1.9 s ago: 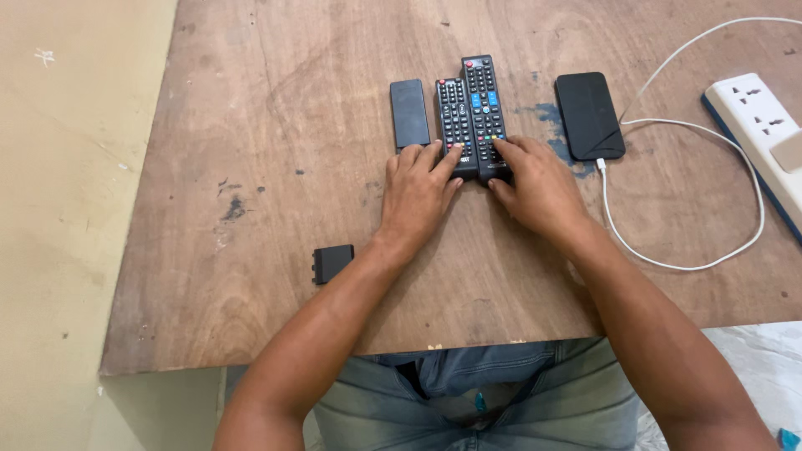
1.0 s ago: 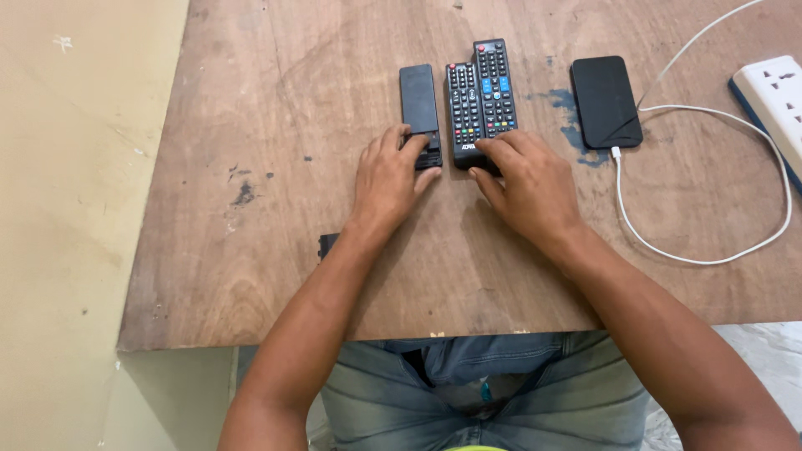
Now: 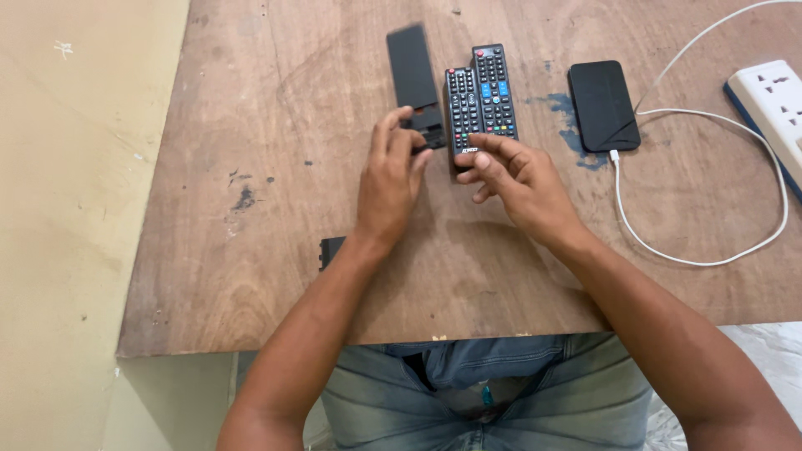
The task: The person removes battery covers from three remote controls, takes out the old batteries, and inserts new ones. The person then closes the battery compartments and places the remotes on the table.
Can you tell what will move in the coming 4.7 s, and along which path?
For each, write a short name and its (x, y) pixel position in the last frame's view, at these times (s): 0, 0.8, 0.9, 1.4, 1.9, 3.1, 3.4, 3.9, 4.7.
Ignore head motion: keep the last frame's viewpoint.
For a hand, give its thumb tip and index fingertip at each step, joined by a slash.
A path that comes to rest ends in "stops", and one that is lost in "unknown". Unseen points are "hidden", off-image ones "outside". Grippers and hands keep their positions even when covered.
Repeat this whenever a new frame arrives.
dark grey flat remote: (416, 88) (351, 112) (332, 116) (338, 110) (415, 123) (418, 126) (419, 129) (420, 130) (433, 115)
black battery cover: (331, 251) (331, 251) (331, 251) (366, 258) (518, 93) (465, 151) (416, 181) (409, 188) hidden
left hand: (427, 152)/(416, 141) (307, 104)/(360, 79) (290, 100)/(338, 73) (304, 99)/(354, 82) (390, 107)/(439, 104) (395, 116)/(438, 110) (398, 119)/(442, 114) (396, 119)/(442, 114) (424, 117)/(426, 90)
right hand: (478, 157)/(467, 139) (433, 227)/(430, 208) (415, 242)/(411, 218) (383, 276)/(377, 239) (539, 92)/(516, 97) (487, 157)/(495, 130) (464, 185)/(446, 162) (433, 214)/(430, 178) (441, 202)/(456, 151)

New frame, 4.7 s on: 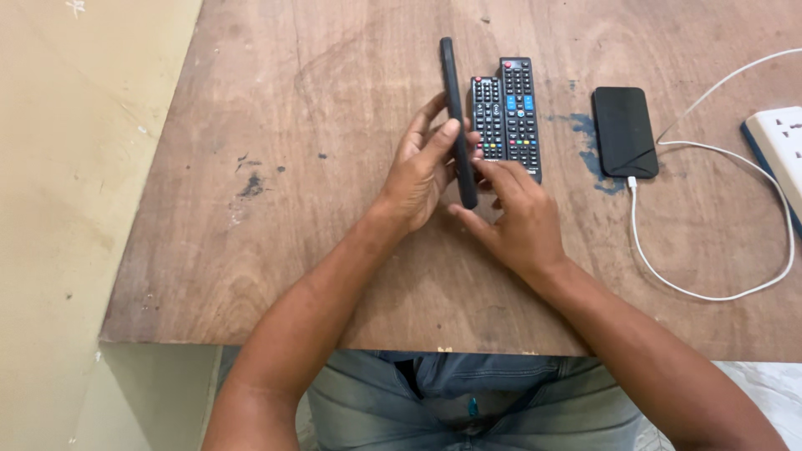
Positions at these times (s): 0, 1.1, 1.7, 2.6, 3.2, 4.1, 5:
dark grey flat remote: (457, 121) (443, 133) (459, 120) (435, 129) (433, 119) stops
short black remote with white labels: (489, 125) (489, 125) (489, 125) (489, 125) (465, 120) (453, 100) (453, 100)
long black remote with blue buttons: (521, 120) (521, 120) (521, 120) (521, 116) (496, 115) (494, 115) (515, 111)
left hand: (448, 123)/(451, 96) (445, 121)/(459, 126) (448, 132)/(469, 131) (452, 164)/(410, 112) (455, 178)/(412, 108) (456, 175)/(394, 119) (457, 234)/(399, 160)
right hand: (456, 210)/(477, 161) (455, 214)/(466, 168) (468, 199)/(469, 176) (498, 184)/(539, 129) (475, 181)/(511, 127) (474, 183)/(509, 129) (517, 155)/(553, 121)

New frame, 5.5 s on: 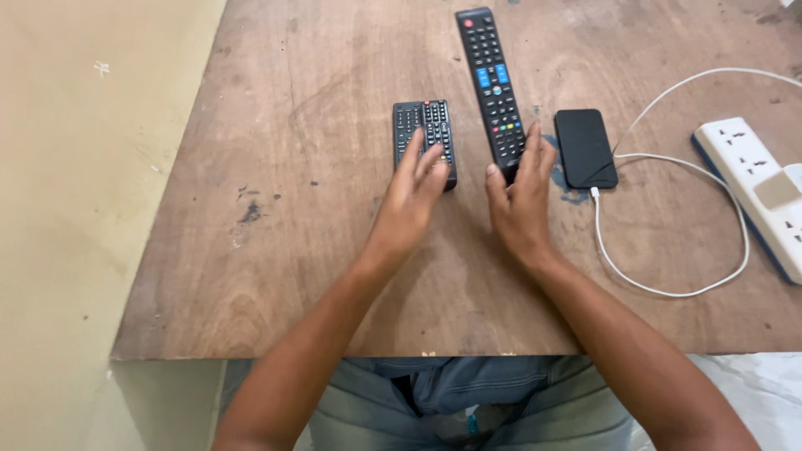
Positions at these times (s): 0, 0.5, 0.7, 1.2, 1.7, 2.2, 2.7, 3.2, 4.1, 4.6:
long black remote with blue buttons: (495, 96) (449, 117) (449, 118) (448, 129) (444, 130) (437, 133) (451, 150) (450, 149) (460, 161) (443, 161)
small silver battery: hidden hidden hidden hidden hidden (443, 147) (451, 171) (451, 173) (467, 166) (476, 162)
small silver battery: hidden hidden hidden hidden hidden (443, 189) (450, 212) (451, 211) (458, 222) (447, 218)
left hand: (439, 173)/(416, 138) (446, 144)/(445, 120) (443, 149)/(446, 127) (428, 147)/(441, 141) (427, 144)/(444, 141) (418, 139)/(454, 142) (428, 144)/(472, 153) (432, 148)/(470, 152) (442, 162)/(474, 173) (422, 155)/(465, 166)
right hand: (493, 169)/(539, 125) (447, 202)/(485, 150) (466, 182)/(464, 161) (465, 185)/(455, 175) (466, 179)/(457, 169) (447, 200)/(455, 173) (458, 190)/(460, 159) (459, 190)/(455, 158) (460, 176)/(469, 168) (484, 158)/(486, 146)

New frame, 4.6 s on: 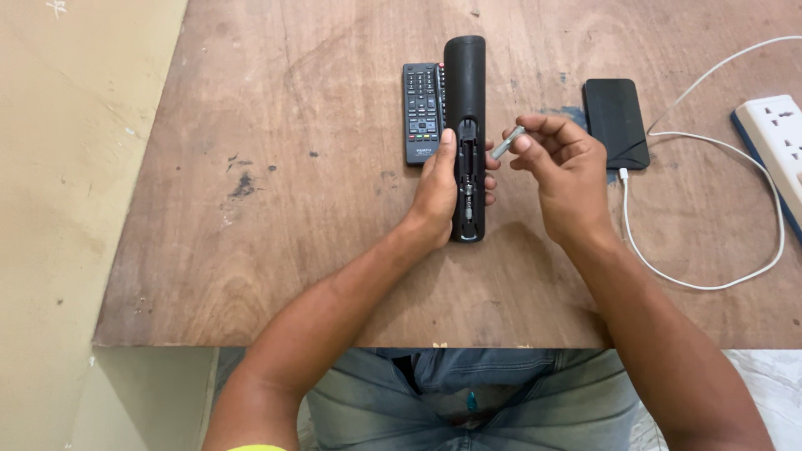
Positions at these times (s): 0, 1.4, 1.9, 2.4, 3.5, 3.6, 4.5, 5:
long black remote with blue buttons: (466, 138) (469, 141) (469, 141) (468, 141) (465, 141) (463, 140) (450, 131) (453, 134)
small silver battery: (508, 142) (496, 149) (495, 153) (531, 126) (550, 137) (550, 138) (541, 145) (541, 145)
right hand: (518, 138)/(520, 123) (498, 159)/(494, 143) (506, 153)/(506, 133) (530, 131)/(526, 117) (546, 145)/(557, 136) (543, 146)/(558, 135) (457, 211)/(459, 179) (454, 211)/(462, 178)

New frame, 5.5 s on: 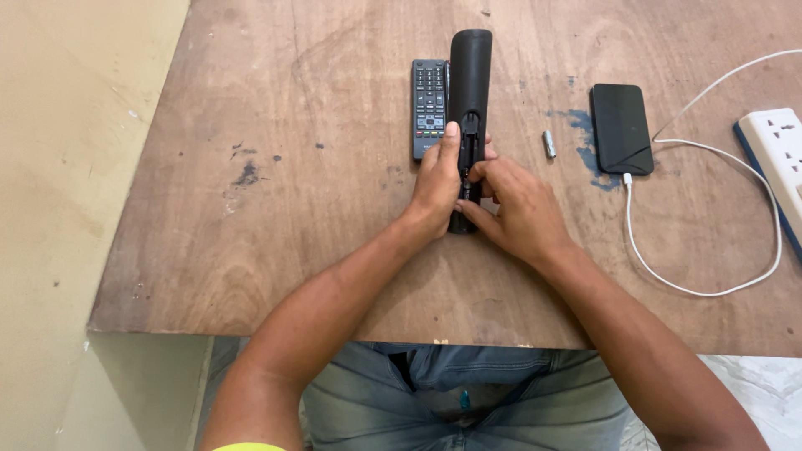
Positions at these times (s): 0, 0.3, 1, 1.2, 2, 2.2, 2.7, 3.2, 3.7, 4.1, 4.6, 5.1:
small silver battery: (466, 190) (467, 193) (490, 161) (489, 161) (486, 171) (480, 172) (481, 172) (486, 178) (485, 172) (552, 130) (566, 135) hidden
right hand: (462, 204)/(477, 178) (465, 205)/(479, 188) (499, 167)/(502, 153) (499, 168)/(502, 155) (487, 177)/(479, 165) (490, 173)/(485, 154) (486, 178)/(476, 166) (489, 173)/(492, 153) (484, 182)/(473, 164) (553, 131)/(555, 113) (559, 132)/(567, 127) (528, 156)/(542, 130)

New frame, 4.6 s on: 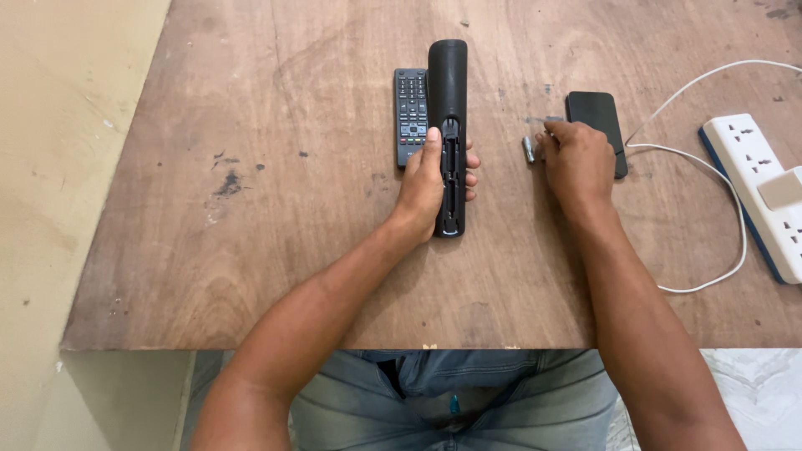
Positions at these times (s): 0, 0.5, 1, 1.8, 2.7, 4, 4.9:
short black remote with white labels: hidden hidden hidden (443, 105) (443, 105) (428, 117) (463, 134)
long black remote with blue buttons: (449, 138) (449, 138) (449, 138) (455, 120) (494, 120) stops
left hand: (431, 130)/(470, 144) (430, 131)/(469, 146) (430, 131)/(470, 146) (440, 125)/(461, 125) (491, 189)/(480, 146) (395, 116)/(388, 104) (444, 125)/(469, 131)
right hand: (542, 135)/(548, 130) (512, 158)/(524, 133) (528, 147)/(531, 133) (472, 207)/(463, 186) (506, 164)/(509, 141) (426, 144)/(460, 131) (456, 188)/(482, 142)

